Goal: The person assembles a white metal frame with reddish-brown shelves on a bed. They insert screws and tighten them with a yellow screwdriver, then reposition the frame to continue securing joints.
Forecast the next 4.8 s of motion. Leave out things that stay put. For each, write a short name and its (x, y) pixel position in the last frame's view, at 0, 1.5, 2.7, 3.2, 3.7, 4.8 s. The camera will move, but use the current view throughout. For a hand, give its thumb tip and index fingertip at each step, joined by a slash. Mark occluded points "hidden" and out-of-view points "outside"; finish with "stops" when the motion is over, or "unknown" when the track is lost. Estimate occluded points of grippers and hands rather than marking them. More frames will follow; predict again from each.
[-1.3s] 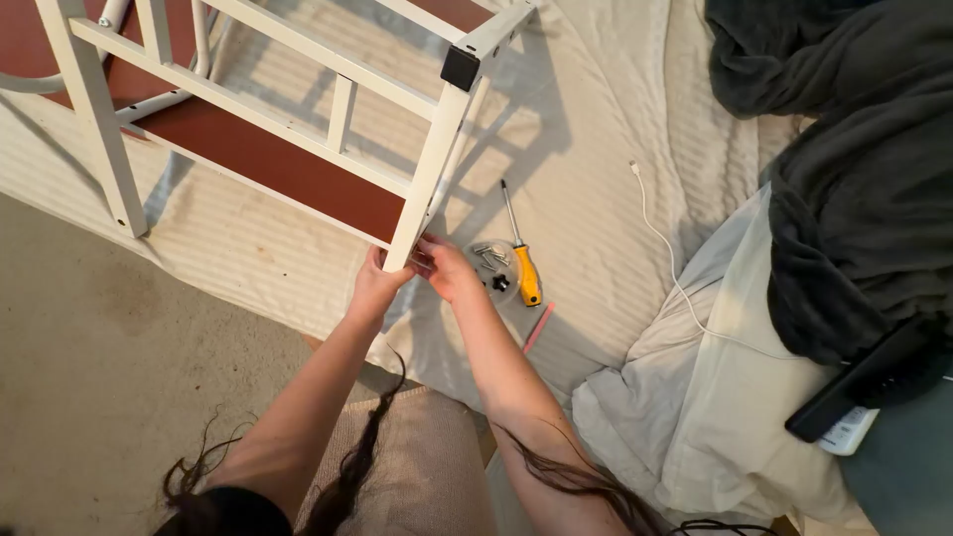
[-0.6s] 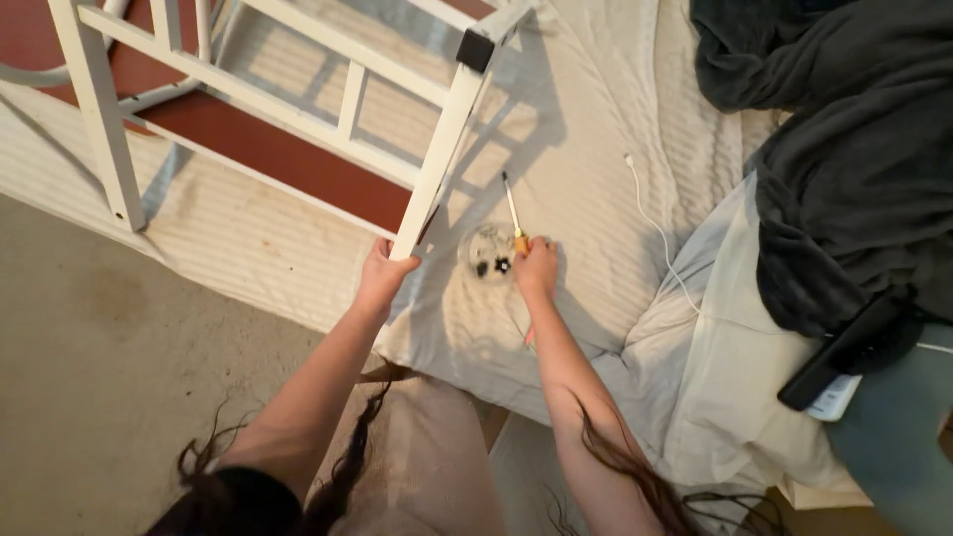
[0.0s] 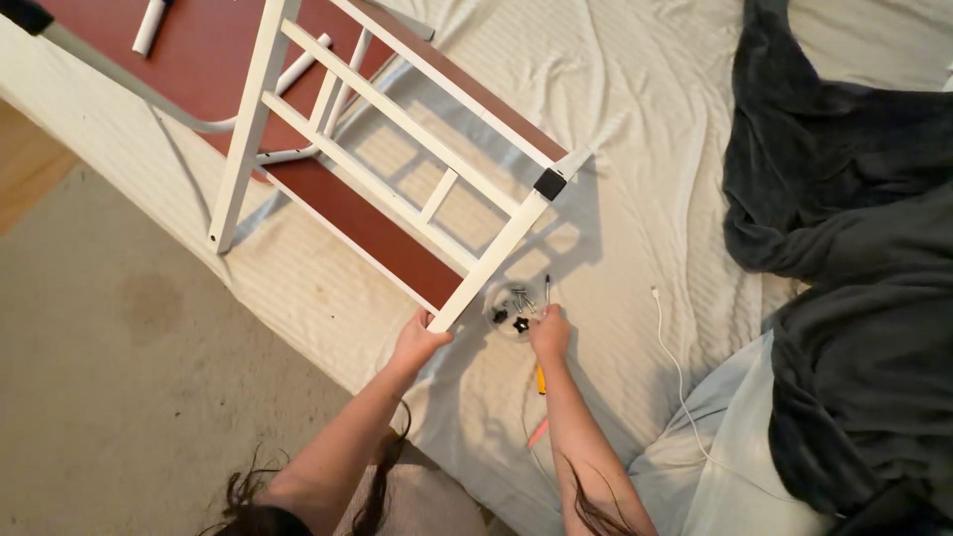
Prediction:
white metal frame with reddish-brown shelves: (372, 186) (374, 194) (388, 208) (385, 207) (386, 207) (400, 211)
right hand: (536, 323)/(546, 315) (473, 308)/(465, 303) (494, 304)/(474, 304) (485, 305)/(469, 302) (494, 301)/(476, 298) (567, 284)/(570, 278)

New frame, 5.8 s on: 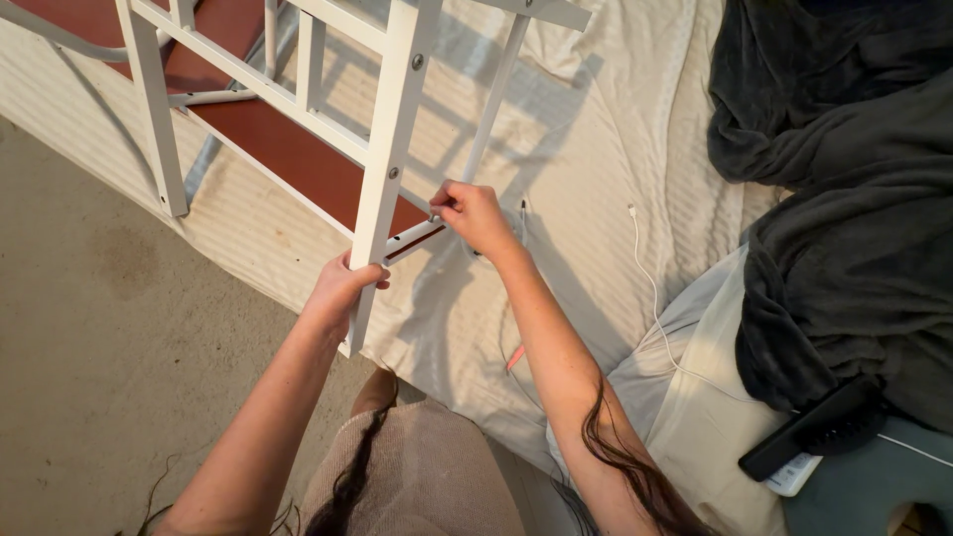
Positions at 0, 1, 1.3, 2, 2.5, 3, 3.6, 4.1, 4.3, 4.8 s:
right hand: (437, 208)/(436, 203) (433, 223)/(427, 211) (467, 210)/(468, 201) (449, 232)/(441, 223) stops

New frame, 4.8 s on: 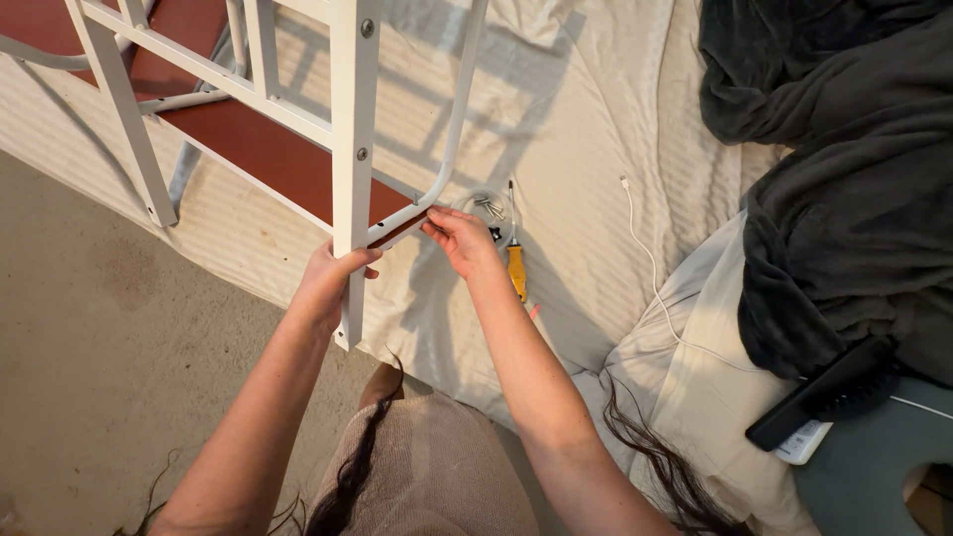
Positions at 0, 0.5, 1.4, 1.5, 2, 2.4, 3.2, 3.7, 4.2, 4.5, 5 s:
right hand: (434, 213)/(429, 208) (430, 187)/(420, 175) (416, 200)/(419, 197) (416, 201)/(419, 196) (426, 199)/(419, 196) (417, 196)/(415, 190) (423, 192)/(419, 190) (413, 185)/(416, 176) (415, 199)/(421, 193) (419, 198)/(406, 195) (410, 193)/(417, 191)

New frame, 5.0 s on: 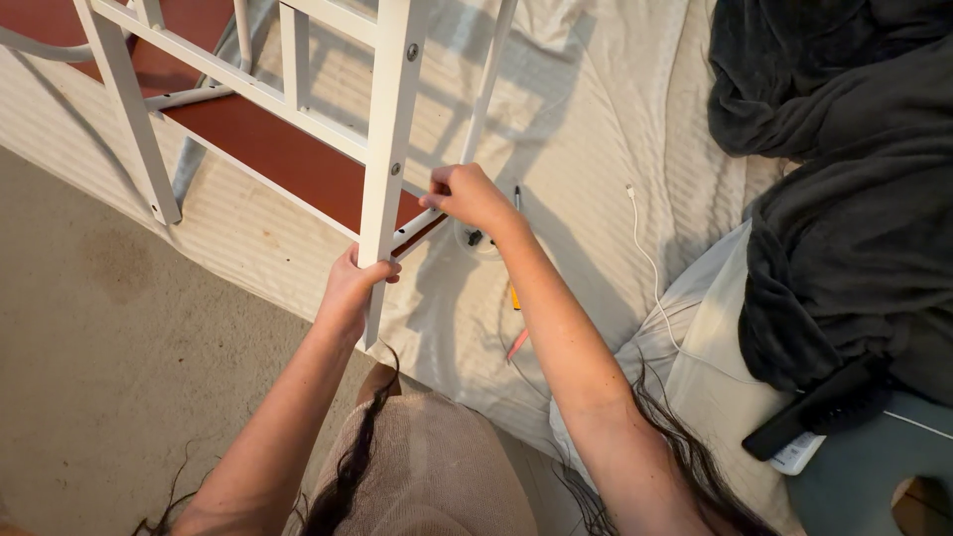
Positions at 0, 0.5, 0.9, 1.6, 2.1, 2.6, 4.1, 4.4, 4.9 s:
right hand: (427, 201)/(434, 199) (442, 210)/(426, 216) (445, 222)/(431, 218) (445, 216)/(431, 212) (448, 220)/(433, 216) (448, 219)/(434, 215) (440, 205)/(432, 201) stops

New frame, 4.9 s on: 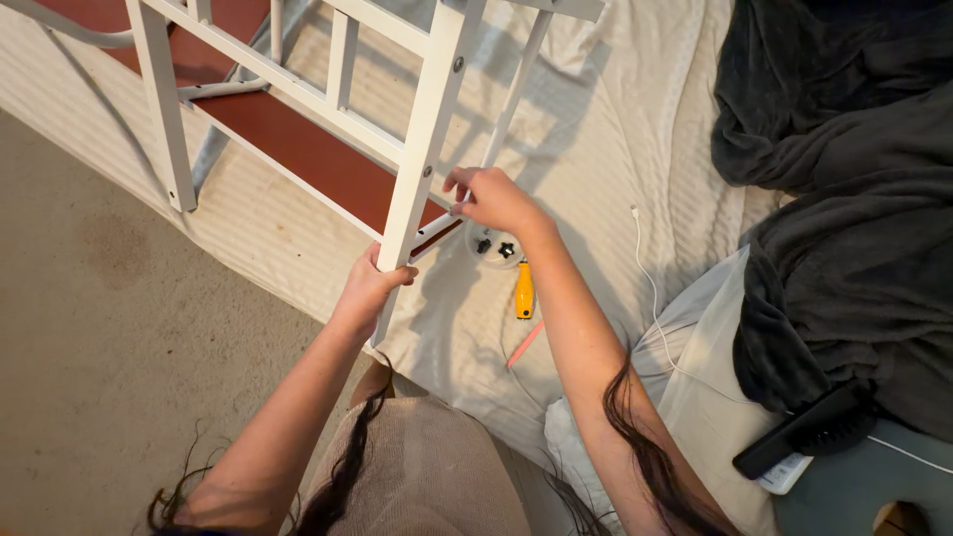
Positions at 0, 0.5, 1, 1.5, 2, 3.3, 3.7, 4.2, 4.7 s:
left hand: (413, 273)/(408, 250) (413, 272)/(410, 247) (416, 272)/(408, 246) (415, 274)/(409, 246) (414, 277)/(410, 252) (412, 279)/(407, 250) (411, 281)/(411, 250) (414, 272)/(407, 244) (410, 253)/(397, 240)
right hand: (455, 210)/(449, 193) (449, 209)/(456, 202) (502, 216)/(498, 210) (481, 241)/(492, 227) (499, 223)/(501, 212) (429, 230)/(429, 221) (432, 232)/(433, 222) (436, 250)/(424, 221) (428, 239)/(429, 222)

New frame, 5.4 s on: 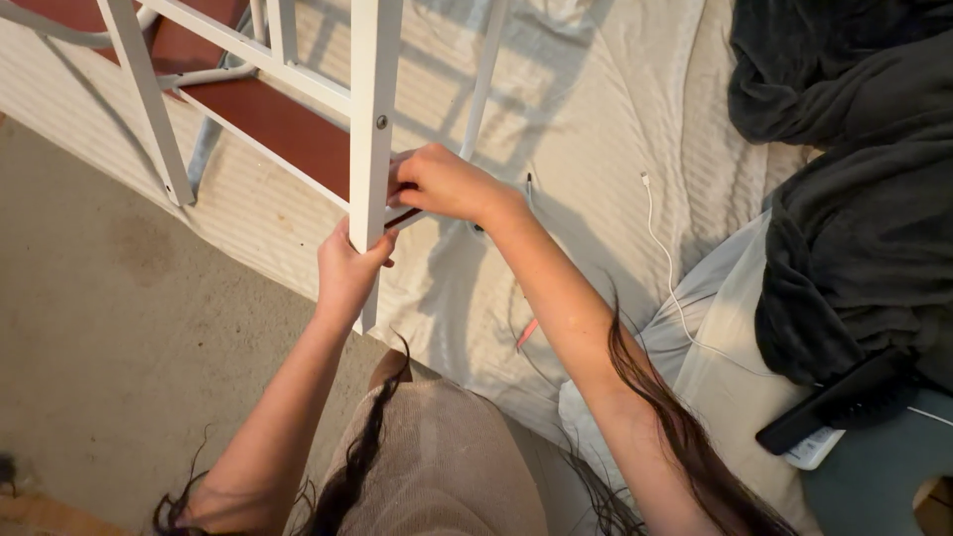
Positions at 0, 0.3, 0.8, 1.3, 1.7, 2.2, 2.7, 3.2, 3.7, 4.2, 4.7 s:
yellow screwdriver: (530, 191) (530, 191) (530, 191) (530, 191) (530, 191) (530, 191) (530, 191) (530, 191) (530, 191) (530, 191) (530, 245)
right hand: (398, 205)/(381, 195) (401, 203)/(396, 195) (408, 205)/(403, 184) (401, 209)/(400, 201) (403, 205)/(388, 195) (418, 209)/(404, 213) (423, 208)/(416, 215) (406, 211)/(411, 206) (402, 208)/(392, 209) (410, 205)/(406, 200) (516, 261)/(548, 242)

